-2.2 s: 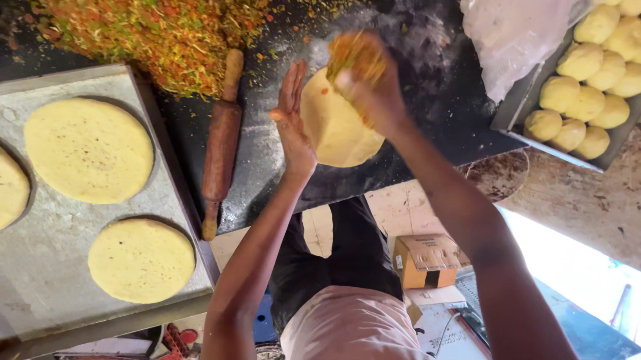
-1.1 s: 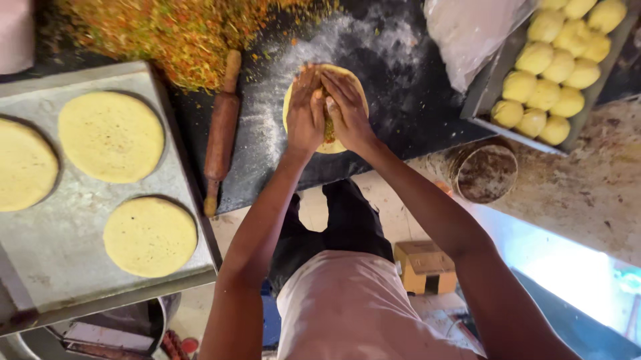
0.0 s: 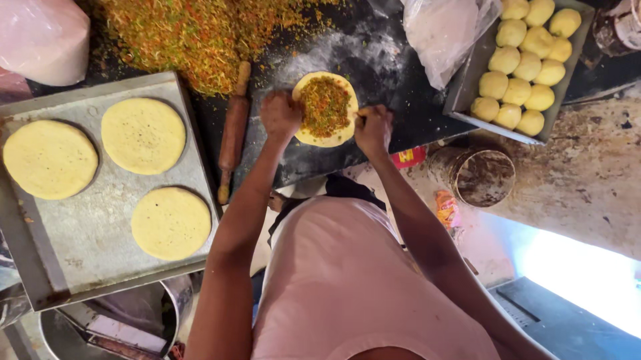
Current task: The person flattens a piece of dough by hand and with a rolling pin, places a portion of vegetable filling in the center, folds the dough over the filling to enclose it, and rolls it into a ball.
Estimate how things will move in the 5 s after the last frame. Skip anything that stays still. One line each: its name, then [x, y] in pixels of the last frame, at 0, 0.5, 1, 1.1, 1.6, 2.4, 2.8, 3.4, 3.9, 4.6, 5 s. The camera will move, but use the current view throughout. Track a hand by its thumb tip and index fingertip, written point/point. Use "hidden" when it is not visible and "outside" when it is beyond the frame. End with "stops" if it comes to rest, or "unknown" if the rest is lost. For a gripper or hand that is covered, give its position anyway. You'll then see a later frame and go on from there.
handful of shredded vegetable filling: [324, 106] [324, 106] [321, 104] [321, 105] [322, 101] [317, 82] [313, 81] [310, 88] [319, 129] stops
left hand: [296, 100]/[288, 96] [296, 102]/[297, 98] [289, 97]/[291, 96] [288, 97]/[290, 97] [302, 97]/[303, 98] [322, 103]/[316, 94] [315, 103]/[313, 96] [312, 104]/[308, 97] [314, 98]/[310, 85] [314, 95]/[314, 79] [316, 95]/[317, 85]
right hand: [359, 116]/[363, 112] [353, 110]/[354, 106] [362, 105]/[360, 100] [362, 104]/[360, 99] [345, 100]/[341, 92] [341, 101]/[319, 93] [313, 59]/[308, 52] [299, 77]/[290, 79] [333, 85]/[316, 90] [338, 92]/[319, 86] [342, 83]/[335, 72]

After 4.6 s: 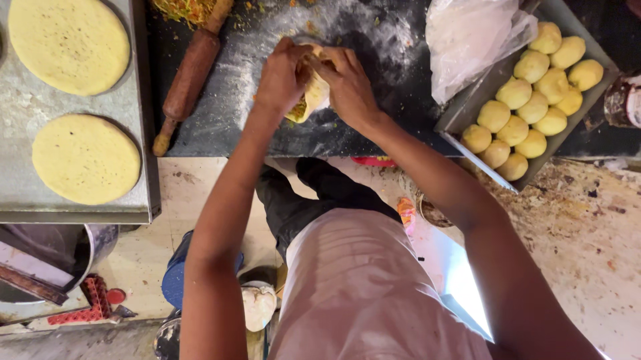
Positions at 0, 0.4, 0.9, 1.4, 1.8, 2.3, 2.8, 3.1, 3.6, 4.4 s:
round yellow dough piece: [311, 84] [319, 83] [317, 84] [315, 85] [314, 86] [308, 87] [310, 112] [317, 110] [320, 104] [324, 100]
handful of shredded vegetable filling: [297, 110] [298, 107] [298, 105] [301, 105] [304, 102] [301, 104] [323, 121] [325, 111] [335, 102] [332, 93]
left hand: [304, 71]/[309, 50] [307, 72]/[312, 59] [310, 66]/[315, 56] [311, 68]/[311, 60] [311, 64]/[311, 60] [294, 53]/[309, 3] [296, 115]/[291, 92] [316, 124]/[298, 98] [311, 113]/[308, 85] [314, 107]/[317, 71]
right hand: [334, 76]/[313, 61] [342, 66]/[338, 50] [334, 78]/[334, 42] [333, 67]/[322, 55] [319, 74]/[315, 67] [314, 71]/[313, 64] [292, 93]/[289, 96] [321, 100]/[316, 93] [338, 80]/[337, 62] [341, 77]/[334, 61]

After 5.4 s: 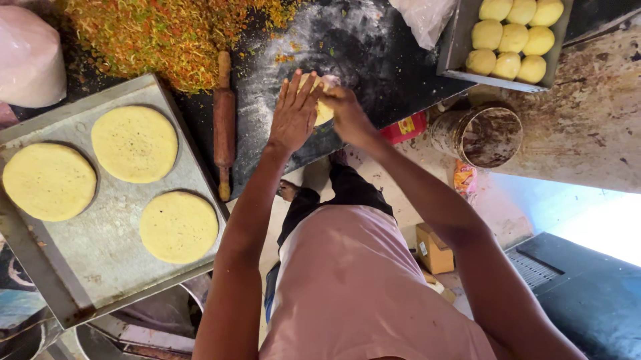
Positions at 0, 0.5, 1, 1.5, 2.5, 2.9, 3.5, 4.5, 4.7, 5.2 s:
round yellow dough piece: [316, 102] [317, 101] [317, 103] [312, 101] [312, 97] [315, 98] [241, 109] [226, 166] [236, 162] [265, 157]
clear plastic bag of flour: [425, 17] [425, 17] [425, 17] [425, 17] [425, 17] [425, 17] [425, 17] [425, 17] [425, 17] outside
left hand: [314, 105]/[320, 84] [315, 107]/[319, 87] [311, 104]/[315, 79] [310, 98]/[303, 69] [296, 101]/[276, 70] [293, 97]/[272, 73] [210, 110]/[228, 93] [200, 169]/[211, 147] [211, 171]/[224, 148] [241, 163]/[252, 136]
right hand: [340, 105]/[323, 94] [337, 108]/[336, 93] [321, 101]/[319, 92] [317, 97]/[314, 92] [315, 99]/[308, 92] [341, 86]/[341, 71] [305, 112]/[340, 90] [291, 38]/[317, 10] [231, 3]/outside [424, 4]/[422, 1]

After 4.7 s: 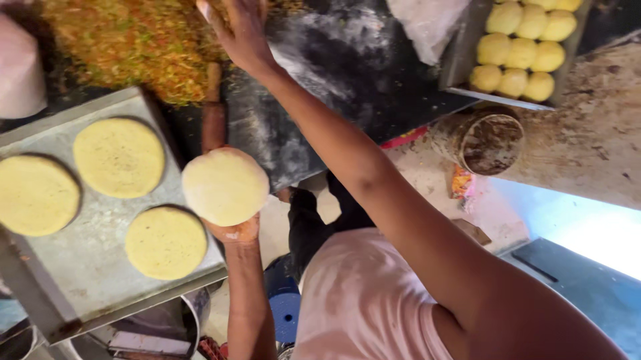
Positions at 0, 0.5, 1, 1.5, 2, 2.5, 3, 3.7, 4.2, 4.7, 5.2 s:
round yellow dough piece: [224, 186] [255, 184] [278, 187] [242, 195] [231, 169] [295, 127] [291, 139] [279, 126] [274, 121] [281, 127] [272, 128]
clear plastic bag of flour: [427, 24] outside outside [421, 4] [384, 5] stops
left hand: [199, 195]/[212, 171] [230, 190]/[241, 161] [251, 191]/[259, 159] [214, 200]/[227, 175] [210, 172]/[215, 151] [245, 128]/[251, 111] [235, 149]/[257, 127] [210, 134]/[233, 113] [223, 155]/[240, 129] [229, 169]/[246, 140] [213, 156]/[229, 123]
right hand: [219, 20]/outside [420, 20]/[418, 16] [402, 24]/[401, 19] [443, 10]/[443, 5] [335, 121]/[329, 103] [314, 119]/[315, 86] [258, 96]/[255, 59] [295, 88]/[294, 49] [291, 102]/[272, 79] [265, 89]/[249, 71] [260, 107]/[248, 66]

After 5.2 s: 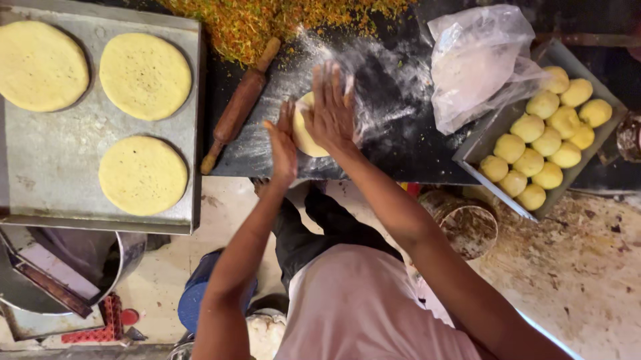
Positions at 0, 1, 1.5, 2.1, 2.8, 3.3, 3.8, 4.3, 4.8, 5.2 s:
round yellow dough piece: [322, 124] [313, 131] [314, 133] [318, 137] [318, 126] [318, 123] [323, 132] [324, 136] [319, 137] [317, 139]
left hand: [261, 122]/[284, 102] [254, 127]/[280, 109] [256, 159]/[276, 138] [251, 131]/[278, 112] [254, 143]/[275, 119] [262, 156]/[279, 135] [261, 129]/[286, 115] [269, 152]/[283, 134] [319, 183]/[308, 155] [267, 152]/[278, 138]
right hand: [321, 102]/[333, 64] [297, 103]/[308, 66] [296, 99]/[302, 68] [307, 102]/[315, 67] [316, 99]/[327, 59] [290, 95]/[290, 71] [330, 92]/[348, 58] [289, 116]/[295, 82] [306, 104]/[312, 76] [337, 114]/[339, 90]

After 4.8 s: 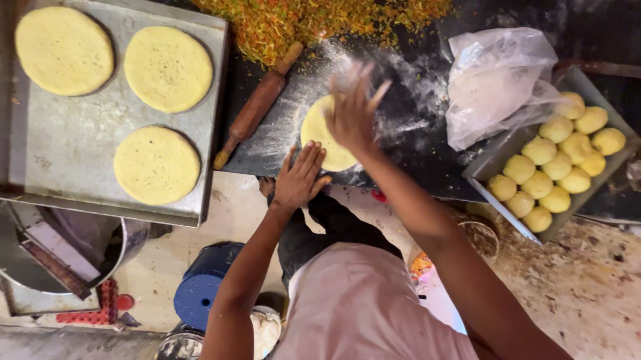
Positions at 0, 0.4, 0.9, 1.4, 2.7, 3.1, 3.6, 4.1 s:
left hand: [329, 179]/[321, 149] [282, 142]/[293, 129] [268, 124]/[296, 110] [286, 113]/[304, 99] [336, 189]/[325, 158] [286, 166]/[288, 142] [259, 129]/[295, 116] [264, 161]/[294, 144]
right hand: [324, 98]/[333, 71] [354, 111]/[359, 88] [333, 102]/[355, 69] [363, 125]/[375, 90] [306, 66]/[313, 32] [325, 109]/[334, 77] [303, 88]/[307, 54] [333, 106]/[342, 76]

